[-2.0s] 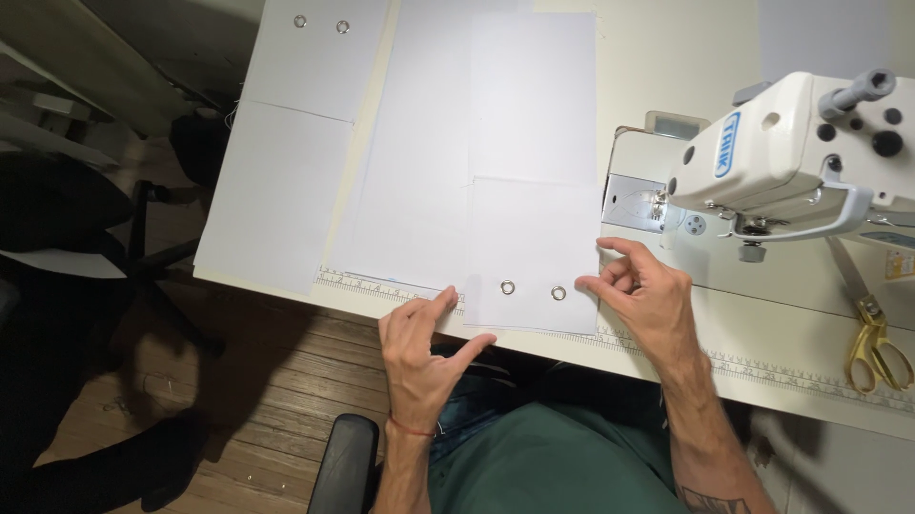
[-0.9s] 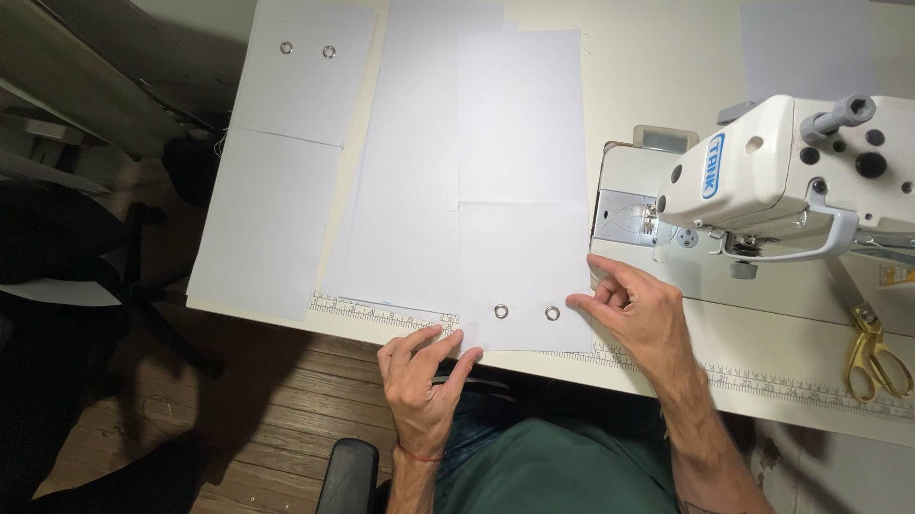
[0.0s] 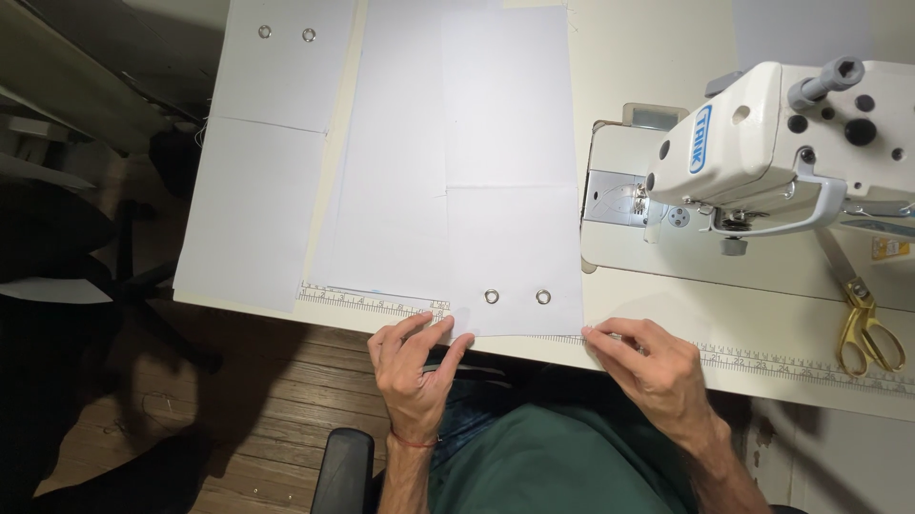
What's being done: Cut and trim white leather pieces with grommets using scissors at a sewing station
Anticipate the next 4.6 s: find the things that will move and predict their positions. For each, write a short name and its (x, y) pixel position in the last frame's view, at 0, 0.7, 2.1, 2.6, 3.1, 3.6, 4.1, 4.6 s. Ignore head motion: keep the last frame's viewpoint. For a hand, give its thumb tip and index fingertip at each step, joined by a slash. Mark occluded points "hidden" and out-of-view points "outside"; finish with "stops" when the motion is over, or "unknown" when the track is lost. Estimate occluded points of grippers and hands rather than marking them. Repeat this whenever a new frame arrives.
white leather piece with two grommets: (512, 180) (511, 179) (510, 178) (518, 178) (546, 201) (565, 195) stops
left hand: (470, 334)/(450, 324) (471, 334)/(451, 322) (559, 265)/(559, 201) (566, 268)/(566, 208) (595, 293)/(596, 231) (610, 294)/(617, 230) (636, 294)/(637, 226) (642, 288)/(620, 226)
right hand: (594, 340)/(587, 329) (593, 340)/(581, 330) (583, 342)/(578, 330) (590, 350)/(587, 337) (621, 374)/(620, 359) (632, 376)/(629, 362) stops

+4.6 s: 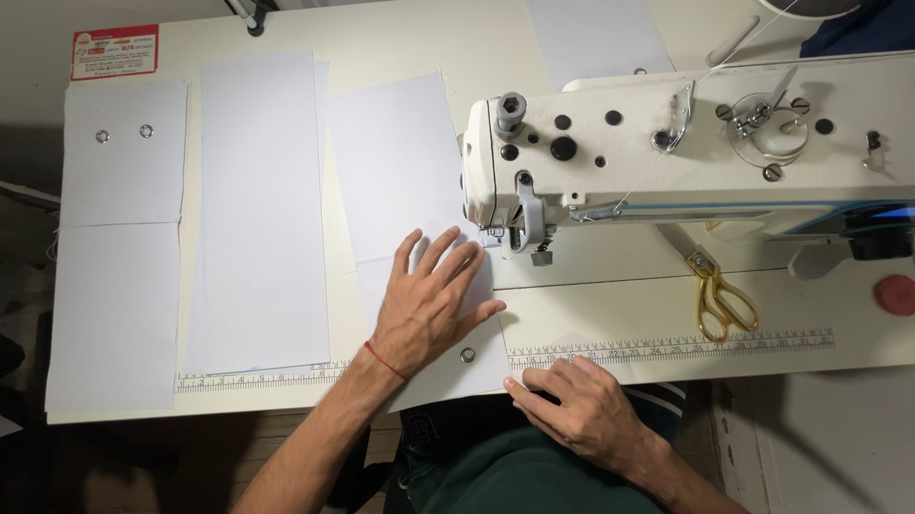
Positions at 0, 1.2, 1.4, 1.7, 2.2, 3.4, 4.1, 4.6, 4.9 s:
white leather piece with two grommets: (412, 237) (421, 247) (421, 247) (426, 247) (420, 245) (424, 238) (430, 243) (427, 226) (428, 222)
left hand: (508, 306)/(477, 250) (463, 218)/(480, 190) (471, 172)/(488, 126) (462, 94)/(468, 96) (456, 197)/(441, 149) (469, 233)/(454, 168) (473, 244)/(463, 178) (476, 230)/(465, 163) (476, 225)/(466, 158)

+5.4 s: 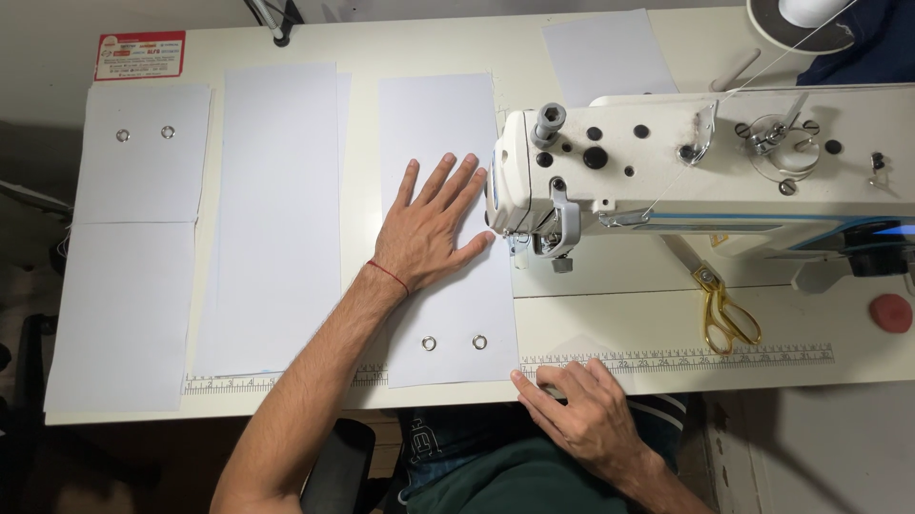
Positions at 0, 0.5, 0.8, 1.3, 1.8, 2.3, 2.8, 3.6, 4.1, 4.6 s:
left hand: (491, 233)/(485, 167) (490, 233)/(483, 168) (492, 265)/(487, 209) (476, 324)/(478, 258) (498, 326)/(492, 253) (503, 340)/(492, 252) (504, 347)/(494, 257) (505, 346)/(492, 253) (504, 353)/(492, 256) (502, 357)/(492, 258)
right hand: (523, 390)/(515, 371) (523, 389)/(514, 372) (526, 392)/(519, 370) (530, 388)/(510, 373) (531, 390)/(511, 372) (533, 389)/(511, 372) (595, 322)/(592, 305) (757, 299)/(792, 276) (754, 297)/(767, 278) (741, 305)/(797, 276)

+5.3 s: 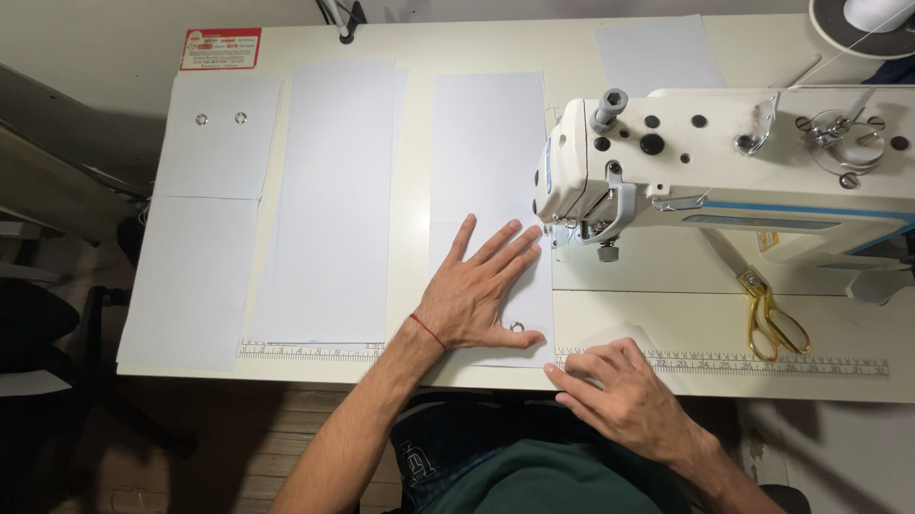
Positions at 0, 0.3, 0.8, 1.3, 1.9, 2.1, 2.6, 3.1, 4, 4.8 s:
white leather piece with two grommets: (490, 220) (490, 216) (489, 203) (492, 185) (493, 172) (495, 164) (496, 146) (497, 129) (495, 109) (490, 112)
left hand: (543, 343)/(537, 246) (544, 339)/(538, 243) (544, 327)/(538, 230) (546, 310)/(539, 215) (547, 288)/(541, 194) (547, 280)/(536, 194) (550, 256)/(546, 171) (550, 236)/(540, 175) (540, 225)/(545, 174) (534, 216)/(545, 158)
right hand: (559, 395)/(552, 368) (556, 388)/(550, 363) (557, 376)/(551, 355) (558, 359)/(549, 333) (557, 338)/(552, 307) (555, 331)/(552, 298) (556, 311)/(548, 278) (555, 293)/(547, 258) (745, 297)/(761, 280) (784, 324)/(795, 308)

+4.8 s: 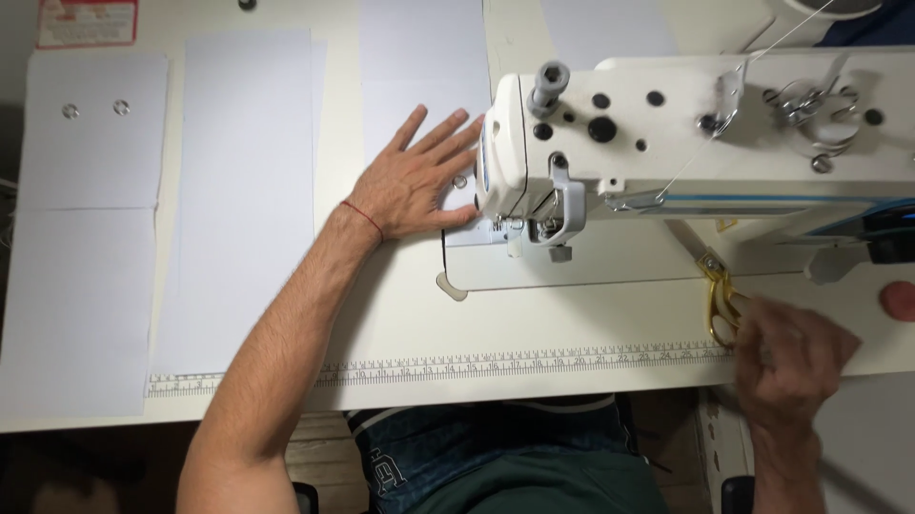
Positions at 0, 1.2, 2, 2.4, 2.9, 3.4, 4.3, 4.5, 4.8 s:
white leather piece with two grommets: (425, 94) (373, 152) (317, 251) (304, 264) (279, 273) (285, 270) (289, 271) (290, 271) (296, 268)
gold-handled scissors: (715, 273) (615, 403) (552, 359) (496, 292) (458, 266) (472, 272) (396, 328) (378, 307) (362, 273)
left hand: (482, 212)/(492, 145) (441, 261)/(433, 184) (390, 243)/(341, 204) (370, 263)/(306, 222) (323, 245)/(287, 224) (261, 207)/(300, 188) (293, 164)/(307, 162) (307, 164)/(322, 162) (320, 172)/(326, 168)
right hand: (744, 315)/(754, 297) (615, 438)/(598, 426) (585, 393)/(537, 399) (525, 306)/(489, 336) (480, 283)/(455, 310) (494, 301)/(469, 315) (464, 341)/(422, 385) (457, 315)/(408, 367) (434, 283)/(388, 336)

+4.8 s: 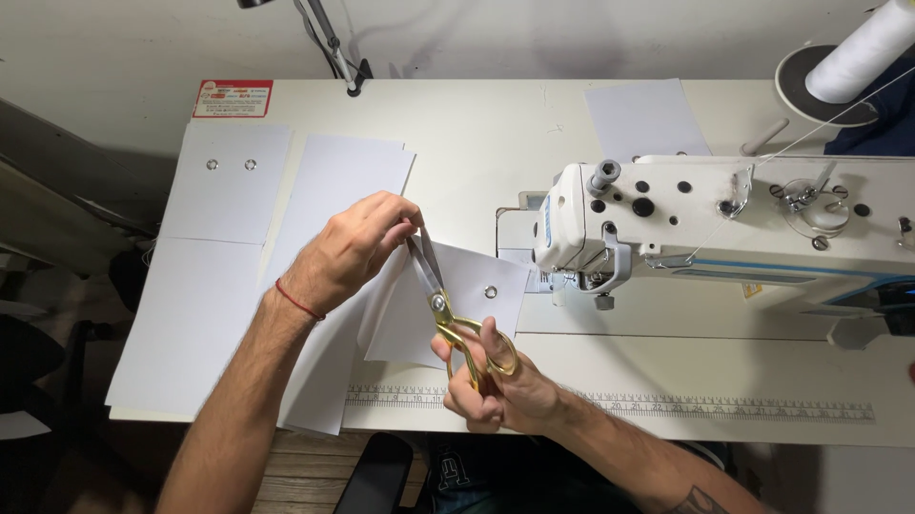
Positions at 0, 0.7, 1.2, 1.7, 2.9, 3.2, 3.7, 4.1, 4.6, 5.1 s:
white leather piece with two grommets: (393, 300) (390, 291) (395, 293) (395, 293) (429, 318) (428, 314) (431, 318) (434, 313) (434, 313) (435, 323)
gold-handled scissors: (442, 308) (435, 301) (429, 299) (432, 302) (490, 337) (485, 331) (476, 300) (505, 365) (724, 371) (733, 332)
left hand: (409, 227)/(415, 224) (410, 235)/(413, 217) (398, 253)/(398, 240) (371, 260)/(362, 252) (452, 267)/(445, 269) (449, 256)/(449, 256) (453, 262)/(452, 265) (454, 208)/(450, 209) (483, 240)/(491, 220) (463, 343)/(489, 296)
right hand: (495, 323)/(450, 366) (476, 316)/(438, 354) (462, 320)/(429, 352) (459, 317)/(420, 346) (519, 344)/(485, 383) (515, 341)/(481, 377) (500, 308)/(470, 342) (525, 399)/(516, 416) (718, 425)/(728, 393) (718, 384)/(738, 349)

